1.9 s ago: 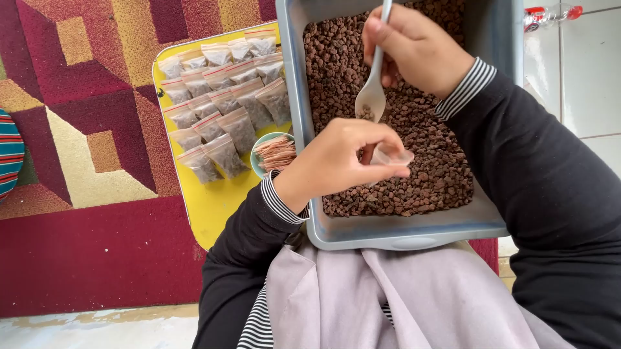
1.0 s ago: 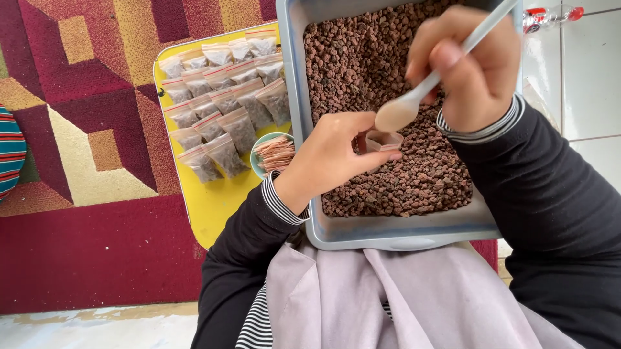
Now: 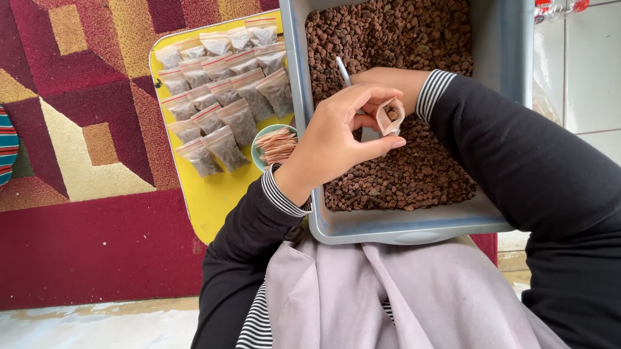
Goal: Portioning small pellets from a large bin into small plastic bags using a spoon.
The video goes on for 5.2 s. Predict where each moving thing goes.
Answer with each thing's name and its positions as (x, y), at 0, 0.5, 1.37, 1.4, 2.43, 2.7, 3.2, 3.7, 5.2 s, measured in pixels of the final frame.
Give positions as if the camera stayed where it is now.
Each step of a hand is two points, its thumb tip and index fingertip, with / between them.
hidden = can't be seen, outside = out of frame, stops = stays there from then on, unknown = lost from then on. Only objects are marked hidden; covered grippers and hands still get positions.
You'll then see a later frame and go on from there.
white plastic spoon: (347, 80) (350, 89) (416, 55) (419, 58) (474, 26) (423, 60) (407, 111) (413, 114) (400, 92)
small clear zip bag: (389, 117) (390, 123) (391, 157) (391, 156) (389, 138) (380, 126) (373, 119) (378, 126) (371, 115)
left hand: (399, 145)/(401, 96) (401, 135)/(403, 110) (394, 174)/(396, 153) (396, 174)/(397, 150) (402, 141)/(402, 129) (377, 123)/(398, 103) (376, 130)/(372, 73) (392, 136)/(387, 118) (385, 123)/(377, 117)
right hand: (370, 117)/(363, 114) (363, 114)/(353, 116) outside/(403, 41) outside/(406, 39) outside (409, 54)/(390, 74) (385, 158)/(397, 151) (377, 155)/(404, 149) (374, 153)/(364, 109)

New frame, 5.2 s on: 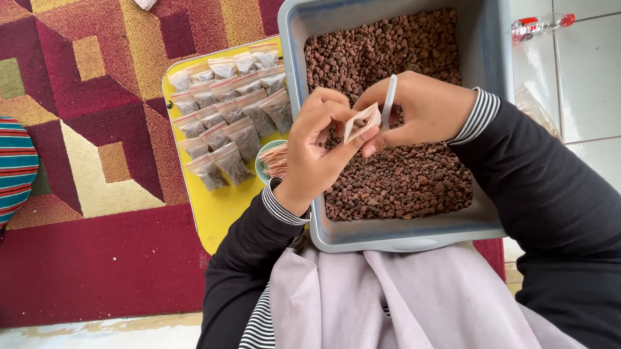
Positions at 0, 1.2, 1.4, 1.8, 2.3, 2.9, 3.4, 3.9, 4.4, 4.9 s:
white plastic spoon: (388, 105) (345, 85) (346, 90) (356, 83) (418, 44) (464, 75) (438, 56) (386, 95) (381, 117) (384, 107)
small clear zip bag: (362, 125) (366, 117) (370, 123) (367, 125) (374, 139) (376, 141) (376, 127) (362, 126) (352, 122) (361, 118)
left hand: (373, 131)/(366, 127) (383, 140)/(376, 97) (385, 143)/(376, 108) (384, 141)/(376, 114) (385, 150)/(387, 130) (385, 154)/(383, 131) (376, 139)/(374, 103) (350, 123)/(353, 100) (354, 136)/(342, 100) (361, 135)/(354, 107)
right hand: (367, 161)/(357, 121) (350, 123)/(351, 115) (355, 129)/(354, 114) (355, 95)/(360, 98) (429, 4)/(415, 20) (443, 70)/(436, 67) (416, 60)/(401, 63) (359, 143)/(371, 108) (349, 128)/(363, 125) (344, 140)/(371, 125)

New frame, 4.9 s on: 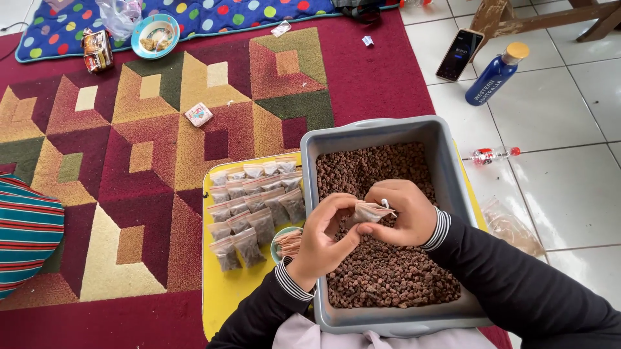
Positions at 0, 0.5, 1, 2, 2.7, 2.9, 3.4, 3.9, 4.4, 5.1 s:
white plastic spoon: (386, 206) (383, 217) (366, 222) (404, 206) (397, 198) (387, 184) (358, 190) (357, 201) (358, 199) (354, 203)
small clear zip bag: (370, 212) (366, 220) (367, 227) (363, 220) (359, 215) (357, 216) (364, 219) (366, 228) (367, 223) (367, 223)
left hand: (370, 225)/(365, 205) (358, 215)/(361, 214) (366, 222)/(364, 220) (364, 219)/(367, 203) (376, 223)/(364, 213) (378, 223)/(361, 214) (385, 229)/(378, 215) (382, 232)/(379, 220) (386, 226)/(381, 215) (384, 227)/(379, 216)
right hand: (358, 225)/(376, 219) (359, 229)/(370, 224) (360, 240)/(370, 231) (370, 204)/(369, 207) (373, 203)/(368, 194) (378, 183)/(365, 181) (359, 210)/(364, 205) (357, 226)/(359, 203) (354, 222)/(357, 200) (355, 230)/(355, 211)

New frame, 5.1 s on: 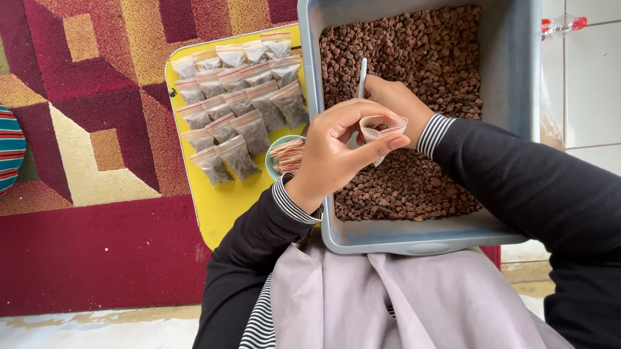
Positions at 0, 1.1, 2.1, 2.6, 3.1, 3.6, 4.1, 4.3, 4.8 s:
white plastic spoon: (361, 92) (456, 45) (464, 52) (433, 89) (417, 100) (412, 101) (413, 112) (428, 97) (458, 79)
small clear zip bag: (382, 134) (407, 175) (390, 121) (388, 125) (385, 119) (386, 121) (383, 120) (382, 120) (398, 122)
left hand: (408, 140)/(401, 123) (420, 193)/(418, 173) (404, 130)/(407, 92) (384, 113)/(369, 79) (400, 128)/(399, 107) (401, 139)/(380, 86) (395, 128)/(393, 110) (400, 128)/(399, 114) (378, 120)/(383, 110)
right hand: (361, 128)/(363, 103) (452, 21)/(463, 14) (435, 58)/(428, 61) (402, 111)/(408, 116) (394, 149)/(410, 120) (394, 139)/(405, 121) (392, 143)/(407, 146) (400, 136)/(401, 124) (414, 93)/(410, 95)

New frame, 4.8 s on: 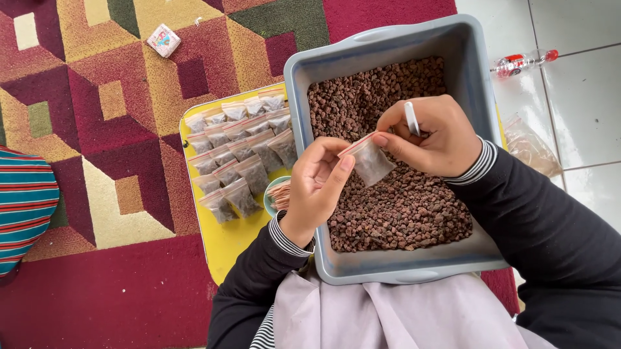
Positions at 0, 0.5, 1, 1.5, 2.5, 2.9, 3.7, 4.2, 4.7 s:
white plastic spoon: (413, 123) (414, 127) (407, 136) (410, 139) (405, 129) (255, 182) (261, 178) (247, 174) (282, 183)
small clear zip bag: (369, 160) (362, 154) (358, 159) (356, 162) (331, 161) (225, 201) (250, 194) stops
left hand: (351, 159)/(356, 150) (349, 152)/(351, 150) (350, 154)/(350, 154) (349, 153)/(349, 155) (320, 191)/(307, 175) (222, 223)/(206, 212) (244, 214)/(241, 210) (239, 213)/(234, 212) (244, 213)/(239, 207)
right hand: (379, 136)/(376, 138) (376, 144)/(376, 143) (378, 149)/(373, 151) (378, 151)/(379, 154) (359, 145)/(363, 143) (245, 190)/(243, 181) (266, 179)/(264, 174) (243, 177)/(239, 171) (283, 197)/(276, 191)

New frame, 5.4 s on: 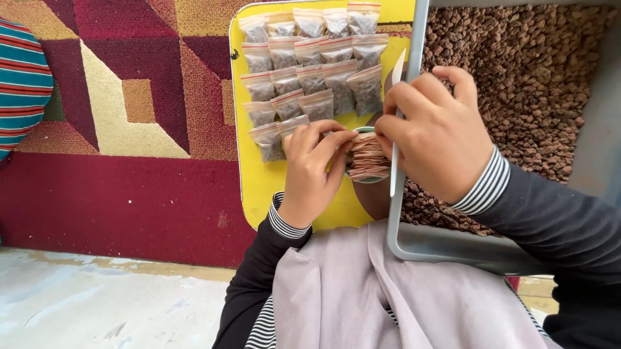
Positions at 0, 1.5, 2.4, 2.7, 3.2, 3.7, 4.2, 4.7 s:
white plastic spoon: (396, 124) (533, 130) (548, 61) (517, 71) (496, 88) (469, 102) (472, 93) (590, 45)
small clear zip bag: hidden (436, 133) (530, 176) (545, 149) (556, 174) (559, 163) (560, 167) (552, 198)
left hand: (347, 148)/(355, 133) (386, 170)/(394, 125) (523, 189)/(519, 180) (547, 187)/(527, 151) (569, 188)/(579, 156) (560, 185)/(580, 147) (561, 185)/(568, 151) (551, 215)/(562, 192)
right hand: (382, 131)/(389, 127) (489, 142)/(491, 130) (532, 70)/(526, 74) (503, 83)/(506, 87) (490, 103)/(499, 100) (483, 128)/(475, 122) (470, 111)/(475, 120) (593, 7)/(586, 34)

